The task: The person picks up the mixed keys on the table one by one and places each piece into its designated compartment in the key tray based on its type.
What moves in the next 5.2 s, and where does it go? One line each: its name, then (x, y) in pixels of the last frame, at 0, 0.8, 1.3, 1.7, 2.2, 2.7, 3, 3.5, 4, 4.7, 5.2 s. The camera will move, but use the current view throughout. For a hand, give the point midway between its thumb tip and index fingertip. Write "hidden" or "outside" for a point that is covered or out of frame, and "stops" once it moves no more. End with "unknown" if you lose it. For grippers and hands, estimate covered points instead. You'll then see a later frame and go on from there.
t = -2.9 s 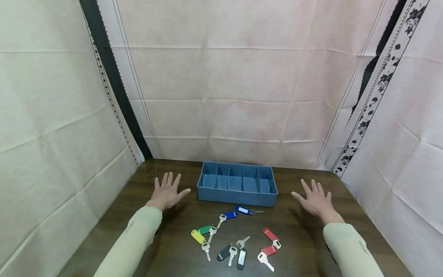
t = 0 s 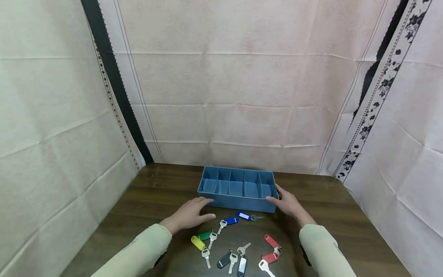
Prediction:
key with blue tag: (227, 222) (227, 222) (227, 222) (227, 222) (227, 222) (224, 219) (224, 215) (221, 202) (212, 183) (208, 172) (209, 174)
left hand: (212, 209) (219, 218) (220, 220) (221, 222) (220, 220) (224, 215) (224, 209) (221, 194) (211, 175) (207, 164) (208, 167)

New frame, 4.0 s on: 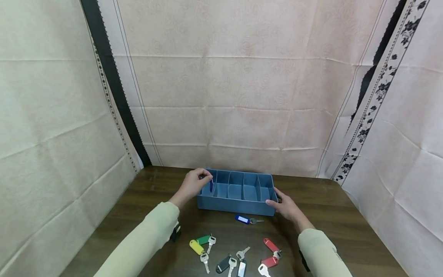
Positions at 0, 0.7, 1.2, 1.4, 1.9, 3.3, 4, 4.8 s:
key with blue tag: (211, 185) (208, 174) (208, 177) (211, 192) stops
left hand: (210, 177) (206, 166) (207, 169) (208, 169) (208, 167) (236, 199) (246, 218) (248, 222)

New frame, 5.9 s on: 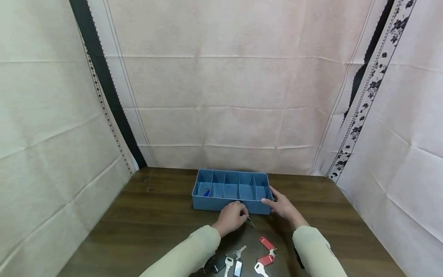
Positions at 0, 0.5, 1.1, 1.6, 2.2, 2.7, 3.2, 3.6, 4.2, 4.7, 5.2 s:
key with blue tag and white label: (248, 219) (237, 212) (222, 190) (210, 176) (200, 171) (201, 189) stops
left hand: (245, 217) (238, 206) (222, 182) (210, 168) (199, 162) (199, 164) (195, 166) (191, 173) (190, 192) (196, 207) (200, 216)

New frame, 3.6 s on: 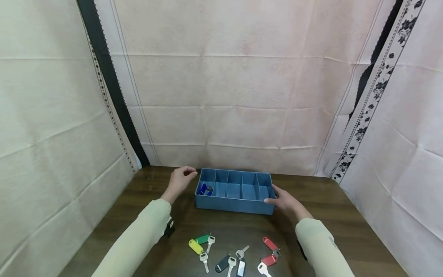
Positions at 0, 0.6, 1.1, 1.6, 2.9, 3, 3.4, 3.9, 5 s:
key with green tag: (207, 239) (207, 239) (207, 239) (207, 239) (207, 239) (207, 239) (207, 240) (209, 239) (212, 211)
left hand: (195, 172) (194, 191) (199, 206) (203, 215) (209, 234) (209, 235) (210, 235) (211, 232) (211, 203)

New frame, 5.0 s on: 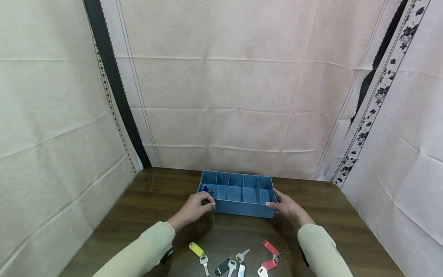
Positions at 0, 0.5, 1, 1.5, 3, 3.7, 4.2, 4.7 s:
key with green tag: (213, 213) (216, 199) (219, 185) (221, 179) (223, 195) stops
left hand: (213, 205) (215, 191) (218, 177) (220, 171) (220, 175) (217, 191) (214, 208) (207, 230)

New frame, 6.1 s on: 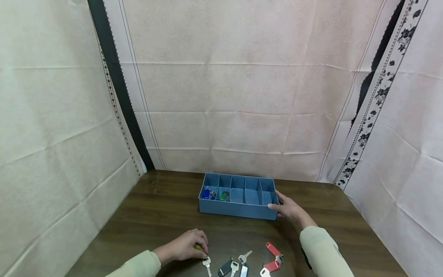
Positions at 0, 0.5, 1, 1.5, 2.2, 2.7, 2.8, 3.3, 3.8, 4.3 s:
key with yellow tag: (204, 255) (204, 255) (207, 247) (210, 236) (221, 207) (232, 191) (234, 188) (237, 181) (236, 183) (238, 201)
left hand: (205, 257) (205, 254) (207, 242) (211, 227) (221, 200) (233, 182) (234, 179) (238, 172) (237, 168) (224, 168)

